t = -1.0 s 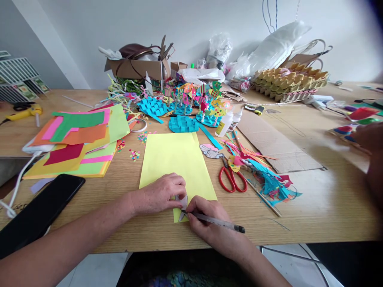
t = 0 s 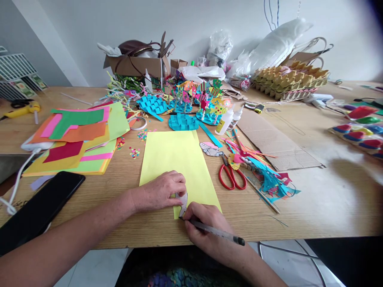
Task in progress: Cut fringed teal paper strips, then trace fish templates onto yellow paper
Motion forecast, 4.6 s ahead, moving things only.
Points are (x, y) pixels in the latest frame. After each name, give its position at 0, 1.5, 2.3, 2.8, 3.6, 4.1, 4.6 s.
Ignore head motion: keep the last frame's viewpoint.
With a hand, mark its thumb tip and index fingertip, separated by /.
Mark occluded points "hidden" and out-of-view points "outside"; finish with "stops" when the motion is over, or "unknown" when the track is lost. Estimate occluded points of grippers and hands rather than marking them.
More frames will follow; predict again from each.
clear pen with black ends: (214, 230) (217, 232) (219, 221) (218, 219) (227, 226) stops
left hand: (185, 203)/(181, 202) (184, 216)/(181, 202) (184, 216)/(181, 201) (183, 215)/(182, 201) stops
right hand: (190, 222)/(185, 225) (190, 223)/(187, 225) (194, 216)/(193, 219) (194, 215)/(193, 219) (201, 219)/(201, 223) (203, 218)/(203, 224) (204, 219)/(204, 224)

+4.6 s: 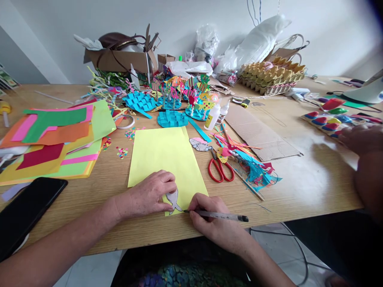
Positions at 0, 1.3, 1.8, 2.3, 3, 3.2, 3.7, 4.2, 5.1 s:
clear pen with black ends: (217, 215) (210, 209) (205, 203) (205, 196) (205, 190) (204, 190) (206, 194) (205, 193) (203, 189)
right hand: (194, 213)/(194, 218) (189, 207)/(186, 211) (186, 204)/(184, 206) (186, 199)/(184, 202) (187, 192)/(186, 195) (187, 191)/(186, 194) (188, 197)/(185, 199) (187, 193)/(185, 196) (186, 188)/(185, 192)

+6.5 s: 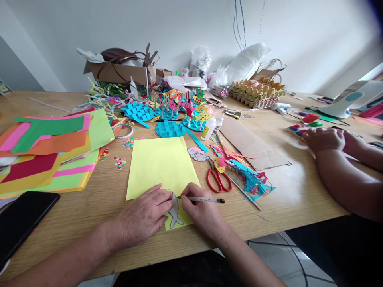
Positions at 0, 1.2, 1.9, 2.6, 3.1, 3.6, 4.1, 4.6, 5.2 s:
clear pen with black ends: (202, 199) (193, 189) (192, 189) (193, 189) (192, 189) stops
left hand: (163, 213)/(177, 208) (161, 215)/(177, 209) (163, 217)/(177, 210) (163, 217)/(176, 211) (164, 217)/(178, 209) (164, 216)/(178, 207) (162, 217)/(177, 207) (161, 217)/(178, 206) (157, 216)/(170, 210)
right hand: (184, 198)/(183, 202) (178, 189)/(177, 193) (177, 190)/(176, 193) (177, 189)/(176, 192) (176, 190)/(175, 193) (176, 191)/(175, 195) (175, 190)/(175, 194) (174, 195)/(172, 197) (175, 191)/(174, 194)

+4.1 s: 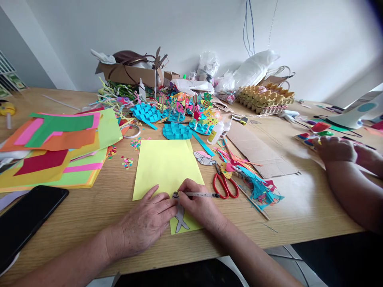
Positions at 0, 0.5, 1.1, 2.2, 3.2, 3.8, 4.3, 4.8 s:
clear pen with black ends: (197, 195) (196, 195) (196, 194) (196, 198) (196, 200) (196, 199) (202, 211) (217, 208)
left hand: (168, 220)/(183, 210) (167, 220)/(184, 210) (163, 219)/(175, 213) (164, 221)/(179, 212) (163, 222)/(179, 211) (163, 222)/(178, 211) (164, 217)/(179, 210) (173, 203)/(182, 216)
right hand: (182, 194)/(181, 197) (181, 199)/(179, 201) (182, 195)/(180, 197) (180, 201)/(177, 203) (180, 203)/(177, 205) (180, 204)/(178, 207) (183, 198)/(181, 201) (195, 207)/(195, 211)

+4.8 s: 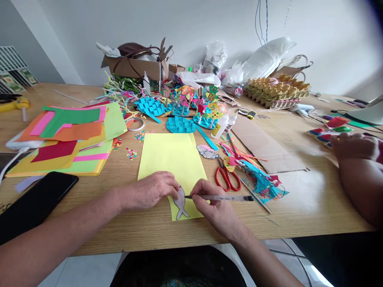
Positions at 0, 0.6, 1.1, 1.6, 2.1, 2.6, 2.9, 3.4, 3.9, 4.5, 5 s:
clear pen with black ends: (218, 198) (201, 200) (199, 200) (200, 201) (200, 201) (215, 193) (235, 212) (224, 220) (221, 209) (232, 208) (241, 178)
slim gray fish template: (180, 201) (177, 202) (176, 202) (176, 202) (176, 200) (179, 200) (179, 200) (181, 202) (181, 187) (119, 186) (110, 184)
left hand: (175, 192)/(182, 205) (173, 188)/(181, 197) (174, 189)/(182, 198) (173, 191)/(180, 200) (173, 192)/(181, 202) (172, 190)/(180, 200) (171, 191)/(183, 194) (176, 200)/(180, 195) (169, 188)/(178, 186) (119, 178)/(127, 187) (141, 174)/(152, 172)
right hand: (195, 196)/(196, 200) (180, 198)/(179, 200) (179, 199)/(178, 200) (180, 201)/(179, 204) (183, 203)/(180, 206) (192, 194)/(192, 197) (208, 194)/(206, 196) (204, 201)/(198, 201) (206, 199)/(200, 201) (214, 195)/(208, 198) (225, 166)/(221, 164)

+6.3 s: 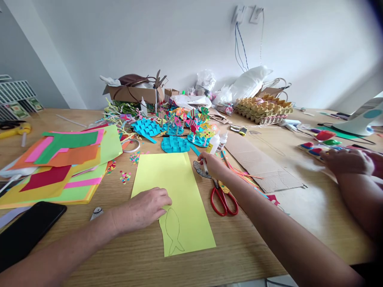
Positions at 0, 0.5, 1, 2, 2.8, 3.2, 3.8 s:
clear pen with black ends: (205, 165) (204, 169) (222, 167) (207, 253) (207, 260) (205, 262) (205, 265)
gray fish template with fins: (201, 170) (202, 165) (207, 160) (190, 218) (189, 223) stops
left hand: (165, 208)/(171, 211) (162, 211)/(169, 213) (159, 206)/(168, 206) (192, 215)/(188, 223) (173, 213)/(185, 221) (172, 216)/(189, 221) (173, 219)/(189, 220)
right hand: (202, 165)/(199, 162) (204, 159)/(200, 158) (210, 158)/(212, 157) (203, 233)/(191, 238) (201, 236)/(192, 238) (201, 238)/(191, 244) (199, 242)/(191, 248)

